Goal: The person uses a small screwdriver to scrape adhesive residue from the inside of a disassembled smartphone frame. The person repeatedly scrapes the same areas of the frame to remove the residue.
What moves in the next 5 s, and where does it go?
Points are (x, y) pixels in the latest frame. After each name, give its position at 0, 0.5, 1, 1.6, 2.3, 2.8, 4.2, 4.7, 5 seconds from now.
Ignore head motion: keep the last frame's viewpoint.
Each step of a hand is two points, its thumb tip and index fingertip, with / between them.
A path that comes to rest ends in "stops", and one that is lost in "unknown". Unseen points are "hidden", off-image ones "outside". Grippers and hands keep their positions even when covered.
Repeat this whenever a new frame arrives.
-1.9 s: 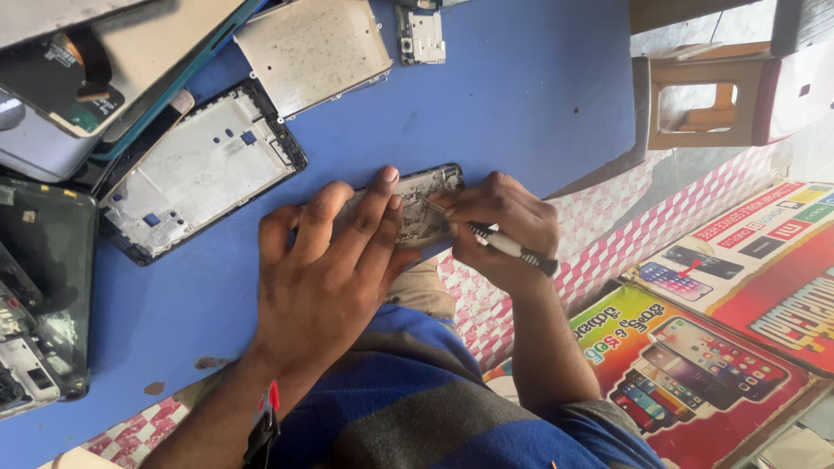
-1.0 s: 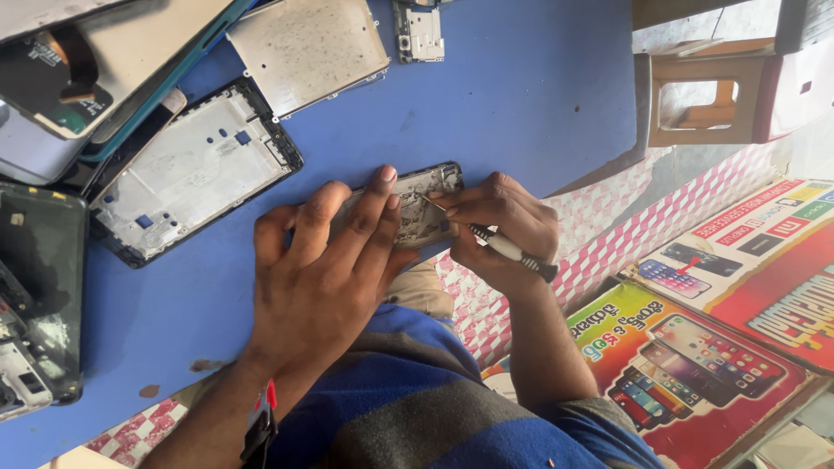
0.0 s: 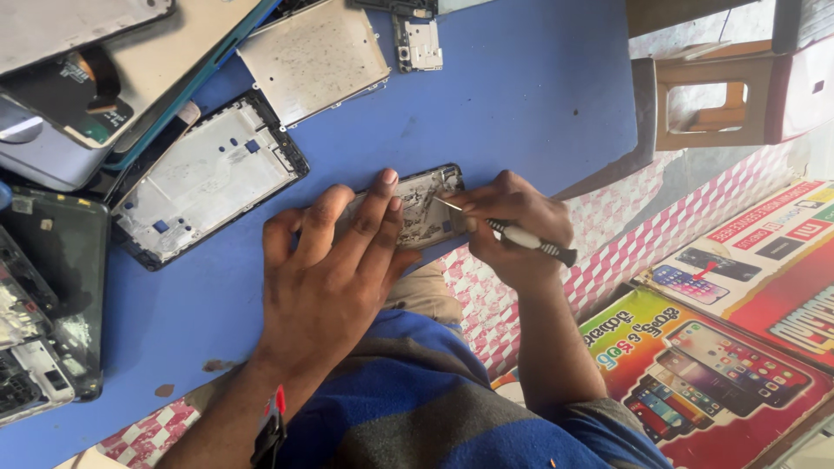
small black and white screwdriver: (508, 231) (492, 241) (504, 233) (494, 237) (483, 239) (483, 240) (490, 242) (483, 235) (487, 242)
right hand: (462, 202)/(475, 208) (448, 216)/(458, 218) (457, 208)/(463, 215) (446, 209)/(456, 214) (440, 213)/(451, 221) (439, 215)/(448, 220) (450, 213)/(457, 217) (447, 211)/(454, 212) (448, 214)/(457, 218)

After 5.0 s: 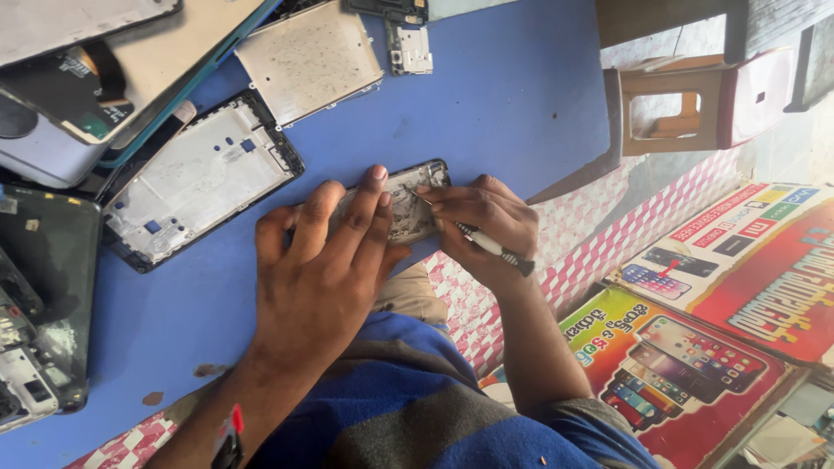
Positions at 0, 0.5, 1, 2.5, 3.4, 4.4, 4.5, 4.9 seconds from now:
phone frame with dark adhesive residue: (386, 210) (370, 209) (369, 209) (385, 204) stops

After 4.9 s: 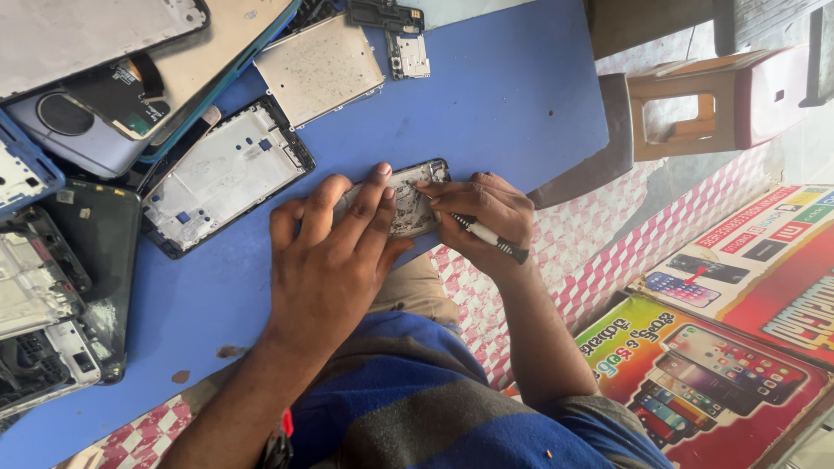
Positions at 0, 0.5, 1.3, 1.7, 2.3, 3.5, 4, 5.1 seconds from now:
small black and white screwdriver: (474, 227) (474, 224) (483, 218) (474, 289) (500, 283) (470, 215) (476, 194) (479, 116)
phone frame with dark adhesive residue: (390, 205) (388, 206) (385, 206) (380, 205) (380, 205) (390, 175) (384, 192) (392, 185)
left hand: (409, 243)/(386, 195) (411, 243)/(386, 194) (410, 242)/(383, 192) (392, 268)/(392, 238) (288, 306)/(280, 296) (298, 375)/(312, 354) (341, 301)/(327, 259) (388, 285)/(362, 208)
right hand: (437, 208)/(443, 204) (437, 203)/(442, 199) (445, 207)/(453, 205) (427, 290)/(439, 278) (482, 304)/(463, 275) (445, 210)/(451, 184) (455, 187)/(452, 160) (466, 83)/(518, 37)

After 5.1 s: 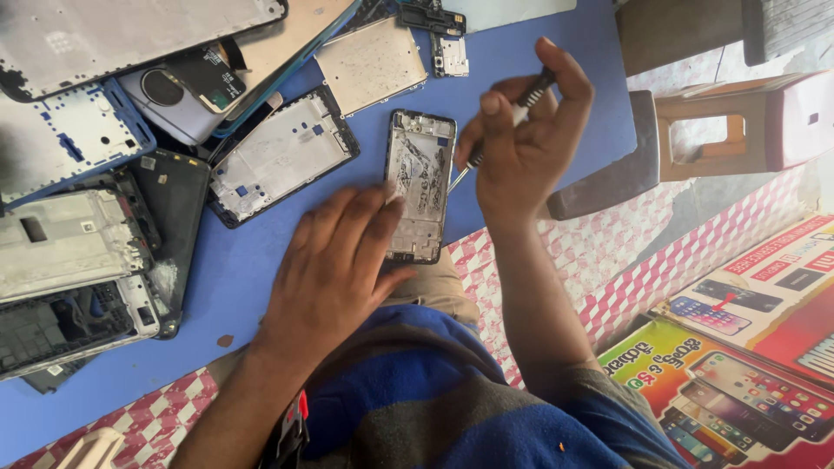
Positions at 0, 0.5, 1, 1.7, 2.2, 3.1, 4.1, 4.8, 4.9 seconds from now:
small black and white screwdriver: (504, 125) (451, 117) (433, 166) (462, 190) (472, 160) (481, 151) (478, 157) (474, 164) (475, 154)
left hand: (409, 279)/(392, 203) (410, 271)/(389, 201) (406, 266)/(388, 197) stops
right hand: (495, 95)/(545, 57) (429, 90)/(472, 62) (424, 169)/(460, 141) (444, 187)/(490, 174) (451, 159)/(513, 141) (454, 155)/(522, 123) (450, 164)/(512, 133) stops

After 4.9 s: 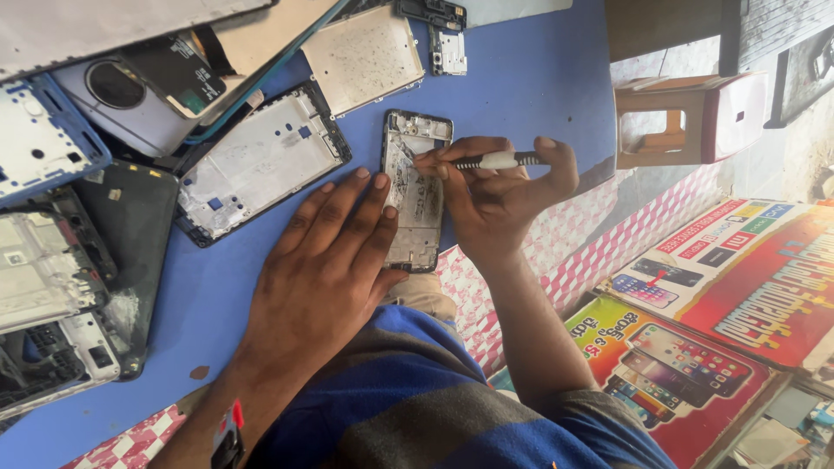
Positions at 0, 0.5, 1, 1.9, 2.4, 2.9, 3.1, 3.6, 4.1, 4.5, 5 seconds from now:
small black and white screwdriver: (482, 162) (477, 178) (477, 194) (478, 202) (484, 198) (492, 208) (501, 202) (492, 215) (475, 230) (478, 225) (482, 213)
phone frame with dark adhesive residue: (413, 190) (414, 192) (413, 190) (419, 188) (418, 188) (435, 194) (426, 196) (408, 194) (409, 194) stops
left hand: (402, 281)/(388, 213) (404, 279)/(389, 211) (403, 280)/(390, 212) (405, 274)/(382, 233) (401, 277)/(379, 237) (427, 271)/(398, 237) (419, 275)/(388, 238) (398, 284)/(368, 241) (397, 289)/(370, 240) (398, 289)/(367, 238) (405, 288)/(373, 245)
right hand: (451, 167)/(526, 145) (440, 179)/(515, 158) (442, 194)/(513, 188) (444, 196)/(519, 185) (423, 201)/(460, 197) (457, 214)/(543, 193) (454, 216)/(533, 188) (453, 224)/(537, 204) (433, 243)/(515, 224) (435, 237)/(526, 211) (441, 222)/(532, 200)

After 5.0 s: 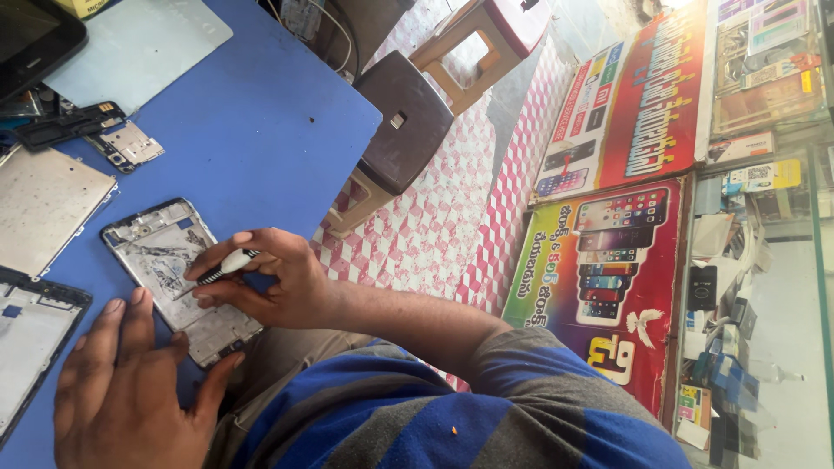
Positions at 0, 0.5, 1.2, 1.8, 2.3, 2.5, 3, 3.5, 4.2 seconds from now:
small black and white screwdriver: (222, 270) (222, 287) (235, 220) (181, 232) (186, 238) (188, 241) (182, 236) (195, 225) (192, 224)
phone frame with dark adhesive residue: (182, 281) (179, 285) (169, 287) (153, 295) stops
left hand: (233, 365)/(172, 352) (230, 355)/(172, 357) (220, 363)/(161, 354) (199, 378)/(139, 339) (200, 372)/(143, 338) stops
right hand: (207, 295)/(240, 235) (202, 305)/(242, 255) (211, 246)/(260, 174) (176, 245)/(176, 200) (169, 252)/(178, 210) (175, 250)/(181, 215) (168, 256)/(176, 214) (182, 249)/(188, 200) (179, 243)/(183, 196)

